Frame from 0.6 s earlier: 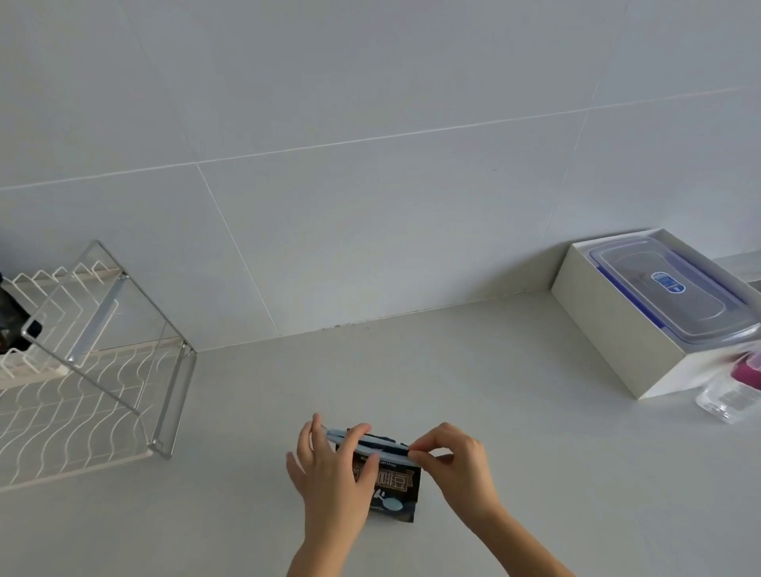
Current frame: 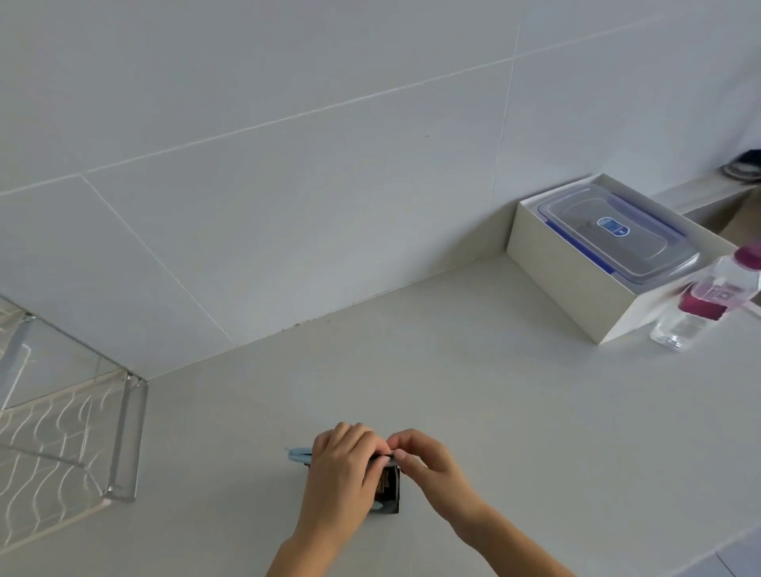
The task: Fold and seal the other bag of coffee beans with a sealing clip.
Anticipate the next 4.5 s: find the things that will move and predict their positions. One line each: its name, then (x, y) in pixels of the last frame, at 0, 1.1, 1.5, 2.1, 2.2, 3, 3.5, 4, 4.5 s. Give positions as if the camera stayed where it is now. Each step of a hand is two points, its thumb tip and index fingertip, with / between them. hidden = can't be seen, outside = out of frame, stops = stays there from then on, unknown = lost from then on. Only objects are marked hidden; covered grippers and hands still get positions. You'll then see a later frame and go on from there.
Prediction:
black coffee bean bag: (383, 485) (370, 476) (371, 476) (367, 480) (373, 478) (413, 465) (393, 496) (369, 515) (376, 507)
light blue sealing clip: (342, 457) (359, 458) (362, 458) (346, 474) (352, 477) (404, 453) (369, 484) (329, 519) (343, 504)
left hand: (388, 456)/(385, 459) (352, 461)/(359, 451) (352, 466)/(359, 454) (361, 474)/(358, 466) (368, 474)/(364, 465) (412, 456)/(412, 456) (391, 459)/(392, 449) (355, 505)/(351, 488) (366, 498)/(360, 469)
right hand: (396, 454)/(384, 459) (364, 448)/(364, 448) (369, 452)/(369, 456) (356, 456)/(367, 463) (362, 460)/(373, 466) (425, 423)/(407, 434) (409, 421)/(396, 433) (332, 489)/(344, 477) (351, 477)/(361, 479)

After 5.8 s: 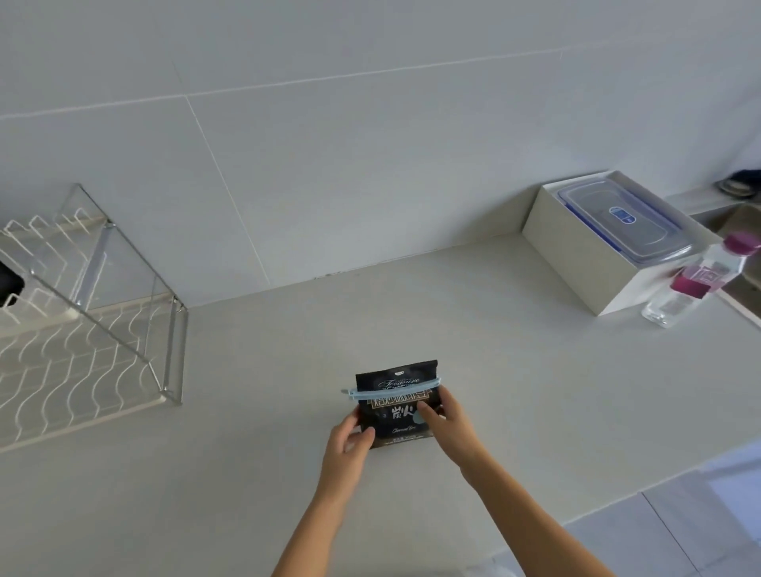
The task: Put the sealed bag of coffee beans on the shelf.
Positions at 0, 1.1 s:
black coffee bean bag: (398, 407) outside
light blue sealing clip: (395, 391) outside
left hand: (373, 427)/(369, 406) outside
right hand: (420, 406)/(415, 396) outside

